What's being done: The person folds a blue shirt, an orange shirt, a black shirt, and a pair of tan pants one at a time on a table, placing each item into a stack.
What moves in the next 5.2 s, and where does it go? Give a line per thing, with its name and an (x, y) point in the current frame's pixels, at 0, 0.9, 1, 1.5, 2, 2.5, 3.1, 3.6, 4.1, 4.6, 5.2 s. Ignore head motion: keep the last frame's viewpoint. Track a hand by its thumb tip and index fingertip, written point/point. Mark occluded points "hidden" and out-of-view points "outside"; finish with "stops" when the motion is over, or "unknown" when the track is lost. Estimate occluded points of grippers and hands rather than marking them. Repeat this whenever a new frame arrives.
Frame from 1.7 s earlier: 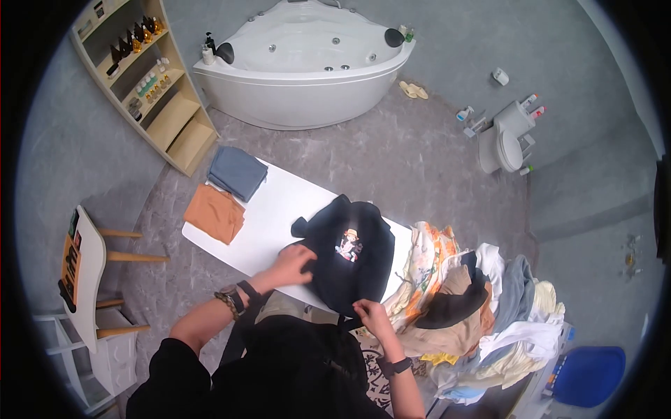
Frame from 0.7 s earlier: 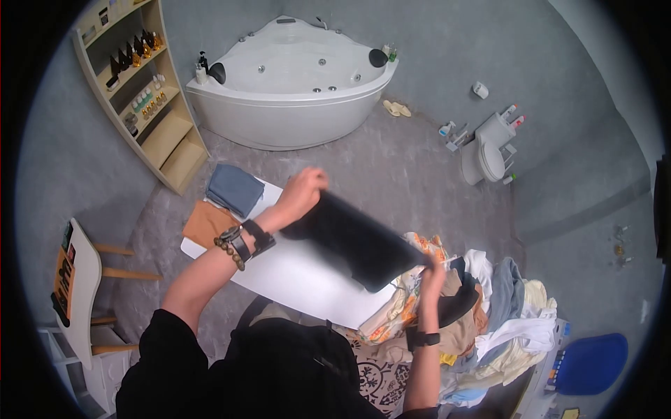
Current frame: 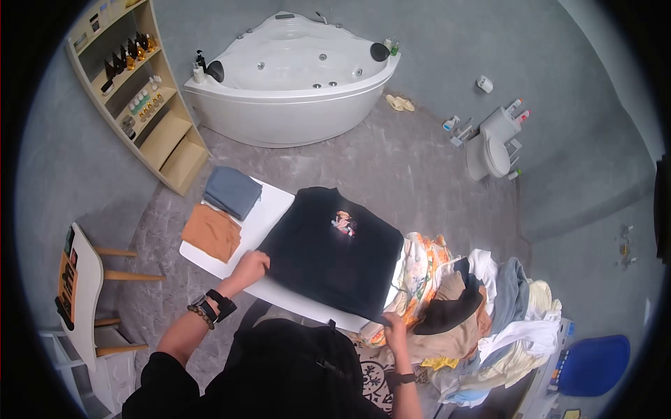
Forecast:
black T-shirt with cartoon print: (333, 249) (317, 262) (320, 259) (319, 257) (330, 258) (329, 258) (321, 253) (326, 249) (329, 257) (329, 264) (316, 288)
left hand: (261, 263)/(266, 266) (266, 303)/(269, 296) (276, 301)/(281, 293) (308, 312)/(314, 297) (314, 310)/(319, 299) (284, 274)/(290, 261) (284, 209)/(269, 200) (296, 203)/(292, 201) (280, 249)/(273, 238) (273, 309)/(270, 303) (255, 325)/(256, 323)
right hand: (387, 326)/(383, 316) (368, 321)/(370, 314) (378, 292)/(382, 288) (395, 264)/(397, 265) (407, 257)/(412, 258) (389, 262)/(398, 261) (359, 282)/(365, 267) (357, 303)/(360, 296) (363, 322)/(375, 313) (361, 320)/(361, 320) (357, 357)/(354, 355)

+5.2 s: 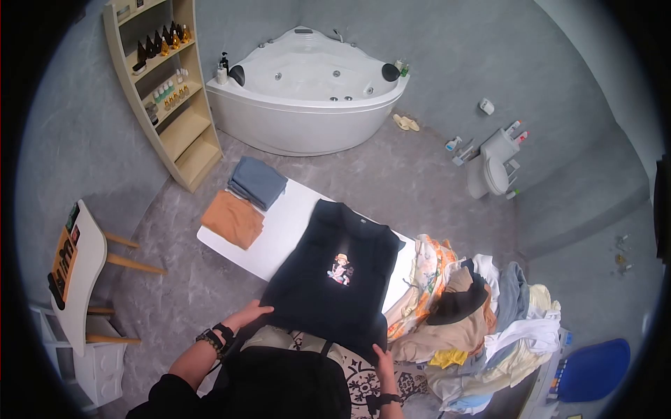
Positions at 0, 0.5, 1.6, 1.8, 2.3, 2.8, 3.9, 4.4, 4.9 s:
black T-shirt with cartoon print: (338, 274) (341, 269) (348, 253) (349, 255) (356, 237) (349, 227) (347, 249) (315, 236) (318, 246)
left hand: (274, 310)/(274, 309) (280, 276)/(279, 259) (296, 266)/(288, 263) (301, 254)/(300, 253) (320, 196)/(319, 201) (306, 247)/(313, 232) (299, 260)/(297, 256) (291, 253)/(292, 258) (296, 271)/(289, 269)
right hand: (374, 345)/(371, 344) (397, 326)/(393, 328) (376, 297)/(375, 299) (392, 297)/(390, 297) (416, 252)/(411, 253) (375, 270)/(384, 256) (378, 278)/(387, 269) (302, 267)/(306, 252) (331, 279)/(348, 273)

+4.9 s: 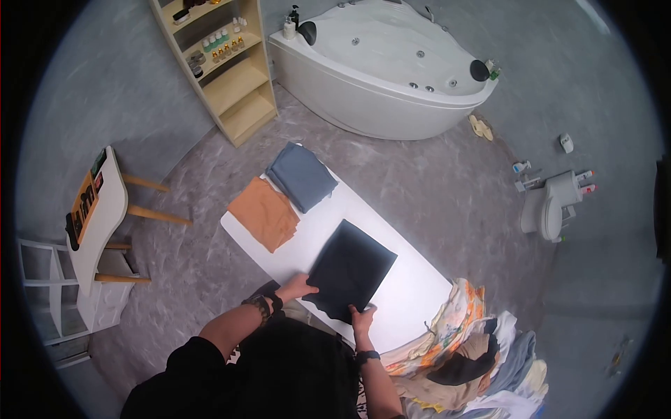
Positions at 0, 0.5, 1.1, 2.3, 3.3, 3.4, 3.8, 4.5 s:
black T-shirt with cartoon print: (350, 269) (359, 266) (355, 259) (362, 273) (364, 223) (360, 228) stops
black T-shirt with Mighty Strong lettering: (464, 368) (464, 368) (464, 368) (464, 368) (464, 368) (465, 366) (487, 354) (446, 344)
left hand: (318, 291)/(312, 283) (322, 259)/(330, 273) (332, 252)/(326, 244) (343, 266)/(338, 256) (348, 235)/(354, 218) (352, 242)/(360, 227) (415, 330)/(431, 317) (490, 342)/(490, 339)
right hand: (352, 307)/(373, 304) (388, 292)/(378, 290) (376, 266)/(383, 263) (375, 287)/(384, 284) (432, 373)/(442, 375) (451, 383)/(460, 387) (505, 381)/(509, 378) (473, 369)/(489, 362)

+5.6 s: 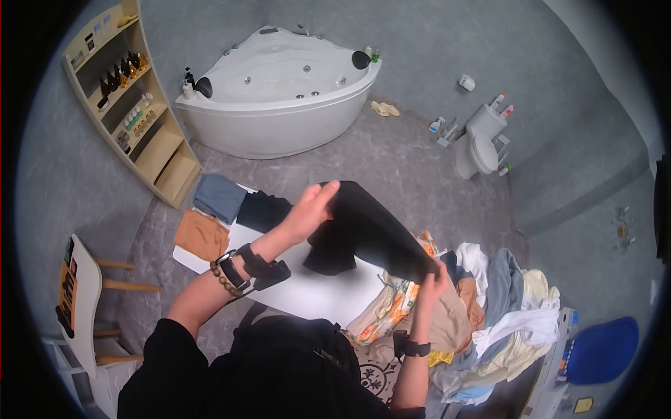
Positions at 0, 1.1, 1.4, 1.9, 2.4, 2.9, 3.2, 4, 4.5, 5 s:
black T-shirt with Mighty Strong lettering: (367, 230) (358, 245) (354, 243) (343, 272) (334, 270) (331, 269) (342, 274) (378, 240) (329, 266) (317, 280)
left hand: (335, 182)/(346, 197) (309, 195)/(320, 193) (296, 189)/(307, 187) (316, 296)/(332, 295) (340, 301)/(354, 284) (331, 308)/(348, 277) (318, 295)/(326, 289) (309, 200)/(304, 194) (264, 288)/(273, 285) (259, 313)/(267, 307)
right hand: (429, 267)/(428, 259) (432, 275)/(432, 268) (437, 273)/(438, 268) (414, 286)/(417, 274) (339, 305)/(354, 287) (353, 295)/(351, 291) (379, 301)/(372, 300) (467, 279)/(466, 270) (361, 323)/(360, 326) (347, 343)/(345, 343)

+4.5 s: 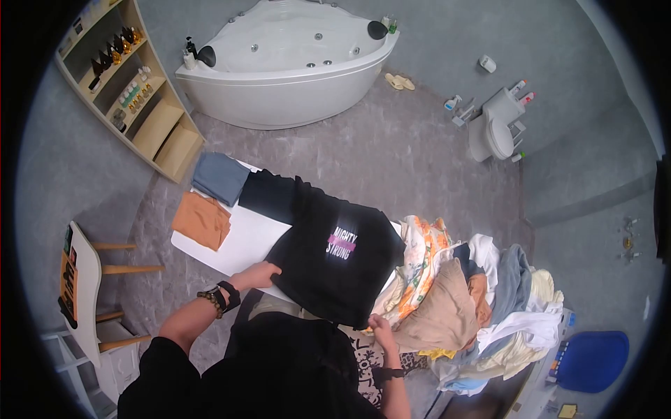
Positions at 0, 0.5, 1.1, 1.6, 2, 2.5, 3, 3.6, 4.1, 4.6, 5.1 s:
black T-shirt with Mighty Strong lettering: (338, 255) (323, 265) (325, 257) (349, 257) (339, 249) (335, 252) (342, 254) (341, 258) (335, 260) (334, 264) (332, 266)
left hand: (268, 281)/(278, 277) (262, 304)/(271, 296) (289, 298)/(300, 282) (310, 294)/(321, 282) (310, 277)/(318, 271) (297, 217)/(285, 210) (321, 246)/(324, 238) (288, 286)/(286, 282) (286, 298)/(287, 287) (281, 288)/(285, 282) (274, 279)/(281, 275)
right hand: (369, 319)/(368, 321) (353, 336)/(350, 336) (386, 261)/(392, 264) (419, 258)/(423, 260) (388, 254)/(406, 233) (343, 297)/(349, 279) (355, 302)/(363, 290) (366, 313)/(368, 313) (362, 325)/(363, 323) (385, 322)/(384, 317) (378, 338)/(376, 336)

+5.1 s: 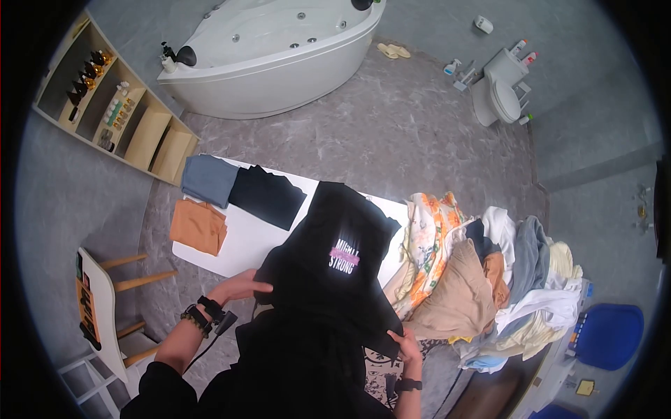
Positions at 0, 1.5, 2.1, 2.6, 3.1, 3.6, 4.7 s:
black T-shirt with Mighty Strong lettering: (333, 262) (342, 247) (347, 292) (352, 270) (335, 287) (322, 293) (355, 268)
left hand: (271, 285)/(279, 278) (300, 272)/(313, 258) (308, 279)/(300, 274) (319, 275)/(313, 277) (329, 294)/(332, 281) (316, 299)/(328, 288) (317, 260)/(330, 251)
right hand: (389, 332)/(387, 329) (364, 295)/(369, 284) (385, 293)/(387, 297) (386, 284)/(391, 283) (352, 295)/(345, 287) (332, 301)/(336, 291) (386, 275)/(386, 265)

